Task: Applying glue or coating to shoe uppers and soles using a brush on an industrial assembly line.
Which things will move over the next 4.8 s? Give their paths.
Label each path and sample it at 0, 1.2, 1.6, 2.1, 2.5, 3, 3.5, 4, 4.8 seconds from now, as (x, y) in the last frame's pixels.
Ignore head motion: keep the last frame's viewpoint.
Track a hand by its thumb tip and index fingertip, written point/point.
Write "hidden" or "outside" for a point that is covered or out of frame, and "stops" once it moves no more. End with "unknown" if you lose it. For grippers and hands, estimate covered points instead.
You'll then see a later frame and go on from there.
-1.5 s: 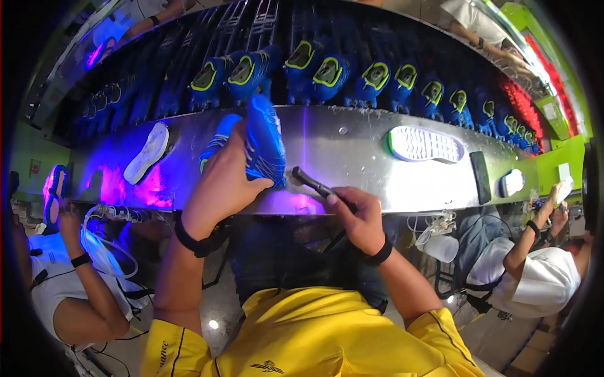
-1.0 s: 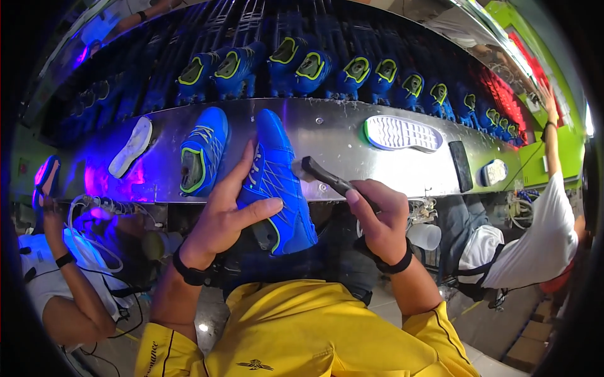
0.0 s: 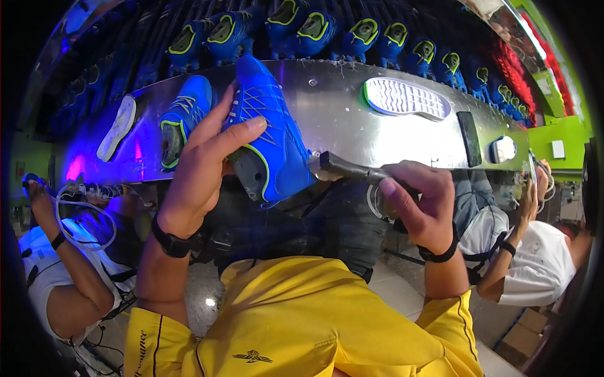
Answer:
black-handled glue brush: (351, 170) (363, 135) (366, 132) (404, 100) (397, 104) stops
blue shoe upper: (267, 134) (291, 149) (296, 156) (334, 128) (432, 110) (486, 103) (487, 75) (480, 81) (480, 81)
blue shoe upper: (423, 57) (423, 57) (423, 57) (423, 57) (423, 57) (423, 57) (423, 57) (427, 62) (254, 172)
left hand: (259, 116)/(253, 83) (283, 156)/(305, 162) (266, 141)/(306, 156) (282, 124)/(314, 113) (385, 90)/(406, 88) (441, 132)/(446, 97) (345, 171)/(358, 151) (312, 179)/(327, 155) (215, 227)/(231, 110)
right hand: (381, 185)/(381, 180) (392, 143)/(388, 127) (385, 144)/(382, 139) (415, 123)/(418, 116) (421, 144)/(399, 126) (481, 139)/(462, 120) (482, 80)/(486, 83) (430, 49)/(440, 58) (326, 167)/(324, 153)

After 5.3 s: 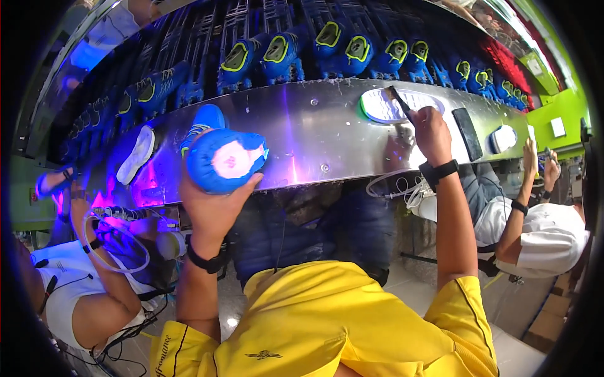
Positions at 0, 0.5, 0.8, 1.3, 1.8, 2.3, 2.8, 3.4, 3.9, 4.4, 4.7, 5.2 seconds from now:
black-handled glue brush: (402, 104) (344, 141) (291, 158) (284, 183) (295, 203) (318, 165) (299, 140) (303, 154) (314, 159) (328, 183) (336, 177) (341, 142)
blue shoe upper: (225, 160) (248, 185) (249, 196) (247, 200) (253, 193) (275, 157) (254, 129) (237, 136) (262, 171) (262, 163) (263, 158) (284, 166)
left hand: (253, 177)/(215, 140) (266, 193)/(236, 162) (265, 203)/(239, 179) (263, 205)/(239, 187) (270, 197)/(247, 170) (268, 171)/(258, 128) (260, 158)/(243, 113) (248, 162)/(216, 110) (268, 187)/(247, 127) (255, 163)/(245, 118) (249, 143)/(250, 120) (271, 179)/(266, 143)
right hand: (415, 116)/(419, 119) (361, 160)/(359, 155) (306, 171)/(306, 176) (302, 194)/(296, 197) (315, 218)/(309, 212) (348, 182)/(345, 165) (315, 152)/(310, 139) (319, 169)/(314, 166) (337, 171)/(334, 164) (353, 191)/(350, 184) (369, 184)/(366, 174) (393, 147)/(382, 123)

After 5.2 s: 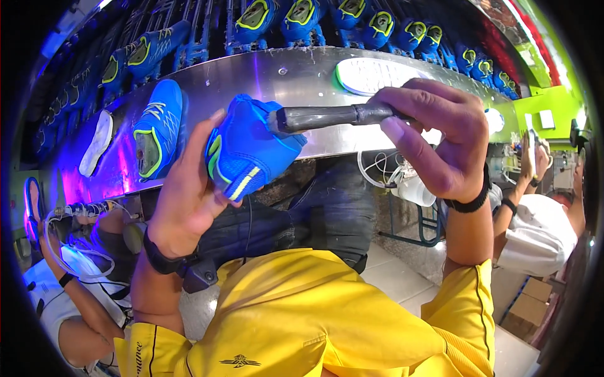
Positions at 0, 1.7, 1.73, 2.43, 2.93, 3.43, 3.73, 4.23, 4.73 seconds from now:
black-handled glue brush: (326, 117) (365, 130) (359, 129) (369, 77) (367, 84) (364, 91) stops
blue shoe upper: (253, 146) (274, 156) (273, 158) (299, 117) (440, 83) (468, 52) (464, 50) (464, 57) (464, 57)
blue shoe upper: (411, 36) (411, 36) (411, 36) (411, 36) (411, 36) (411, 36) (411, 36) (458, 16) (238, 164)
left hand: (237, 163)/(232, 118) (253, 156)/(289, 165) (251, 158)/(287, 165) (255, 121)/(272, 104) (393, 76)/(406, 79) (328, 143)/(340, 126) (296, 142)/(309, 122) (269, 175)/(283, 139) (197, 196)/(224, 98)
right hand: (395, 129)/(381, 97) (388, 143)/(381, 128) (387, 142)/(381, 127) (385, 105)/(379, 84) (454, 135)/(432, 119) (467, 52)/(468, 55) (457, 49)/(457, 51) (434, 36)/(436, 44) (294, 182)/(288, 173)

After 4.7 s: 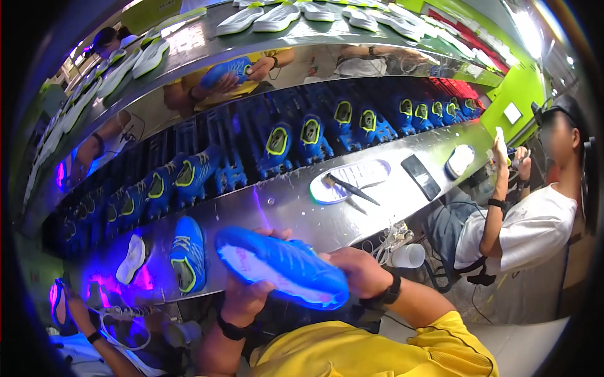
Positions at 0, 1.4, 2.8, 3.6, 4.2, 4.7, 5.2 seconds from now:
black-handled glue brush: (351, 189) (250, 254) (268, 268) (246, 249) (252, 245) (263, 260) (281, 277)
blue shoe upper: (281, 268) (226, 293) (240, 264) (205, 232) (227, 268) (232, 277) (227, 265)
left hand: (271, 287)/(264, 228) (238, 297)/(213, 283) (234, 270)/(216, 247) (217, 259)/(196, 225) (224, 279)/(199, 239) (228, 291)/(213, 246) (213, 269)/(204, 235)
right hand: (321, 271)/(315, 267) (263, 263)/(265, 263) (290, 277)/(287, 265) (259, 256)/(256, 249) (270, 256)/(270, 250) (281, 267)/(282, 259) (304, 281)/(301, 275)

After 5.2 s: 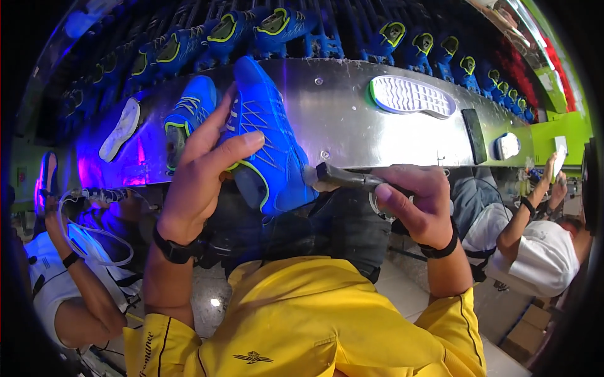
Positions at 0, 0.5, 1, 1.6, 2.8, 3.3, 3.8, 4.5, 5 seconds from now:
black-handled glue brush: (347, 177) (369, 134) (374, 125) (375, 149) (407, 110) stops
blue shoe upper: (268, 139) (294, 144) (293, 150) (301, 159) (415, 112) (503, 77) (489, 84) (494, 84) (494, 84)
blue shoe upper: (446, 51) (446, 51) (446, 51) (446, 51) (446, 51) (446, 51) (446, 51) (503, 21) (280, 154)
left hand: (256, 136)/(249, 89) (256, 118)/(277, 124) (265, 147)/(306, 166) (280, 157)/(315, 182) (348, 103)/(387, 86) (422, 148)/(429, 124) (339, 156)/(357, 136) (302, 177)/(327, 140) (241, 181)/(267, 78)
right hand: (378, 193)/(371, 182) (413, 151)/(410, 127) (407, 139)/(403, 114) (397, 160)/(392, 143) (418, 156)/(387, 160) (499, 90)/(489, 99) (489, 82)/(490, 86) (465, 47)/(465, 55) (326, 189)/(321, 165)

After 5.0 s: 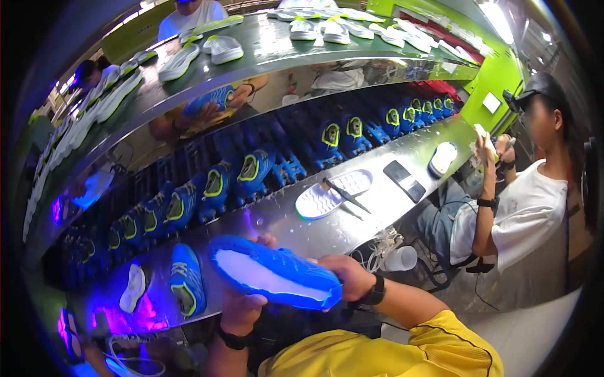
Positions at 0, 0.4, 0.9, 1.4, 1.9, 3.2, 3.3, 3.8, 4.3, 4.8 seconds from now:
black-handled glue brush: (345, 195) (335, 194) (306, 217) (245, 267) (246, 297) (233, 265) (232, 267) (252, 270) (248, 277) (259, 279)
blue shoe upper: (276, 273) (211, 284) (220, 297) (229, 309) (228, 311) (210, 259) (207, 257) (202, 269) (239, 302) (242, 299)
left hand: (263, 299)/(248, 236) (234, 291)/(194, 273) (236, 299)/(200, 285) (237, 310)/(212, 303) (234, 312)/(211, 306) (214, 280)/(188, 252) (212, 281)/(185, 250) (210, 293)/(172, 258) (233, 327)/(206, 281) (234, 327)/(206, 282)
right hand: (313, 283)/(303, 270) (347, 205)/(354, 204) (316, 236)/(316, 229) (257, 275)/(259, 273) (262, 302)/(262, 305) (244, 273)/(240, 264) (245, 276)/(242, 268) (266, 281)/(261, 276) (264, 288)/(260, 281) (273, 290)/(269, 283)

